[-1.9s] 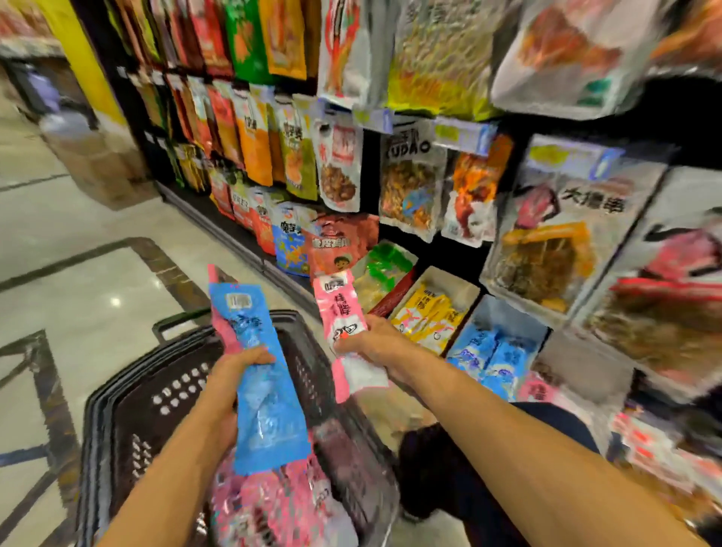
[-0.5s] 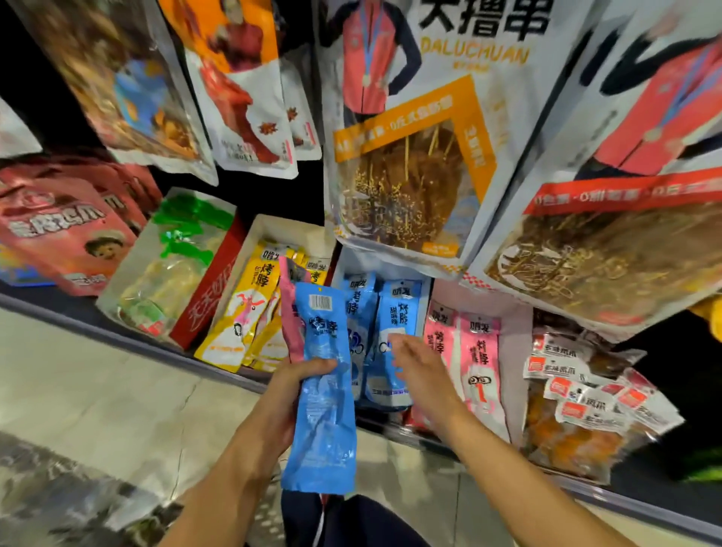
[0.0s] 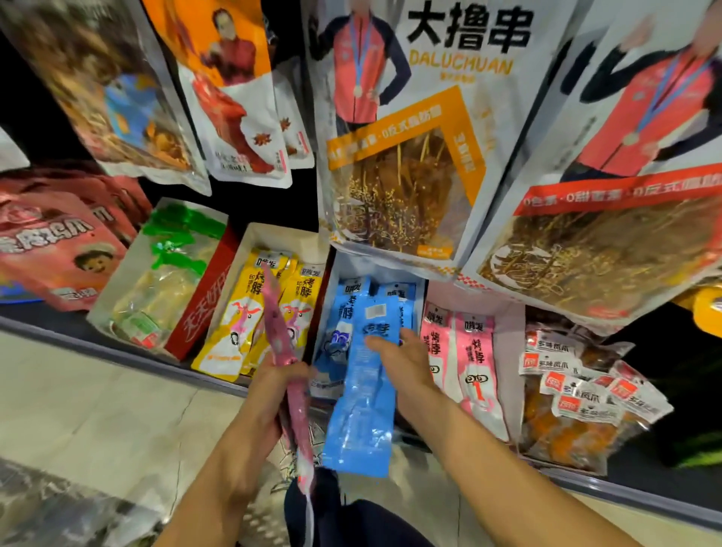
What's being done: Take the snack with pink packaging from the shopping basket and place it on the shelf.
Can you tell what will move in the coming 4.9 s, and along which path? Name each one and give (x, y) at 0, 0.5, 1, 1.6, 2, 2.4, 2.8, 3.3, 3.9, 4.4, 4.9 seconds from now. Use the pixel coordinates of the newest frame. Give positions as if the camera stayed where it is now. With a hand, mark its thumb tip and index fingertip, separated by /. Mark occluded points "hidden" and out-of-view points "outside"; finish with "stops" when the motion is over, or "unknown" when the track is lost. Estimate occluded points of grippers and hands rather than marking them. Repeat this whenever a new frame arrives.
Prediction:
blue snack packet: (368, 386) (340, 346) (349, 338) (338, 343) (350, 331) stops
pink snack packet: (299, 417) (226, 417) (201, 418) (187, 422) (231, 407) (307, 398) (459, 419) (436, 360) (445, 347) stops
pink snack packet: (280, 344) (222, 329) (199, 321) (195, 326) (219, 327) (267, 316) (335, 361) (333, 361) (397, 369) (473, 364) (487, 361)
left hand: (322, 377)/(309, 360) (264, 346)/(253, 305) (254, 335)/(229, 296) (251, 333)/(230, 318) (264, 330)/(265, 331) (299, 318)/(315, 314) (360, 382)/(360, 365) (353, 379)/(351, 369) (394, 393)/(370, 343) (326, 358)/(298, 311) (292, 352)/(260, 310)
right hand: (364, 341)/(371, 335) (336, 329)/(348, 302) (357, 322)/(360, 313) (345, 340)/(355, 324) (312, 334)/(324, 314) (294, 421)/(316, 331) (438, 413)/(434, 407) (427, 360)/(447, 352) (395, 354)/(400, 325) (463, 371)/(481, 342) (423, 359)/(435, 326)

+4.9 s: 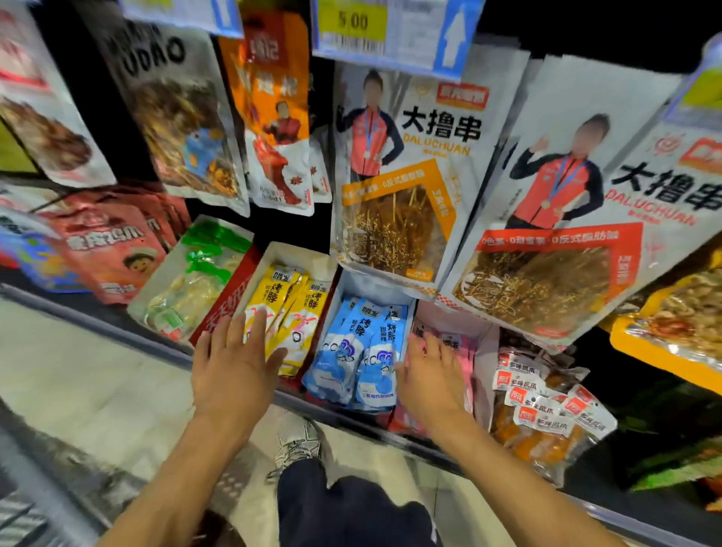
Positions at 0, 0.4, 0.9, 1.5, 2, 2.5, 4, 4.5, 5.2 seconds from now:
bunch of pink snack packets: hidden outside outside outside outside outside (180, 396) (437, 392) (412, 373)
pink snack packet: hidden outside outside outside outside outside outside (263, 383) (298, 368)
pink snack packet: hidden outside outside outside outside outside outside (241, 387) (274, 372)
left hand: (283, 346)/(257, 307) outside outside outside outside outside outside (283, 360)/(275, 350) (303, 353)/(303, 343)
right hand: (401, 362)/(413, 333) (104, 401)/(84, 305) outside outside outside outside (97, 439)/(92, 411) (421, 376)/(431, 368) (408, 350)/(427, 334)

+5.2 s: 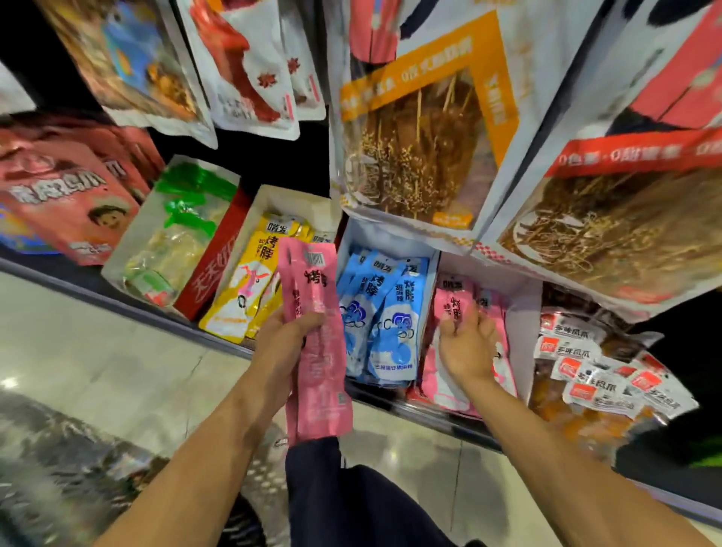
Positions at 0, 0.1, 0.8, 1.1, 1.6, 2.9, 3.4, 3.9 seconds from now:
pink snack packet: (320, 338) (330, 337) (452, 377) (512, 353) (510, 344) stops
pink snack packet: (293, 342) (302, 338) (401, 362) (381, 364) (400, 359) (462, 330) stops
left hand: (327, 323)/(326, 310) (332, 317)/(335, 307) (408, 337)/(422, 341) (379, 335)/(387, 333) (388, 338)/(397, 334) (453, 361)/(470, 324) (457, 358)/(466, 321) (356, 358)/(368, 314)
right hand: (449, 319)/(471, 302) (414, 324)/(424, 301) (435, 389)/(421, 363) (497, 351)/(546, 307) (470, 344)/(482, 316) (492, 369)/(496, 323) (495, 372)/(498, 327) (412, 360)/(407, 320)

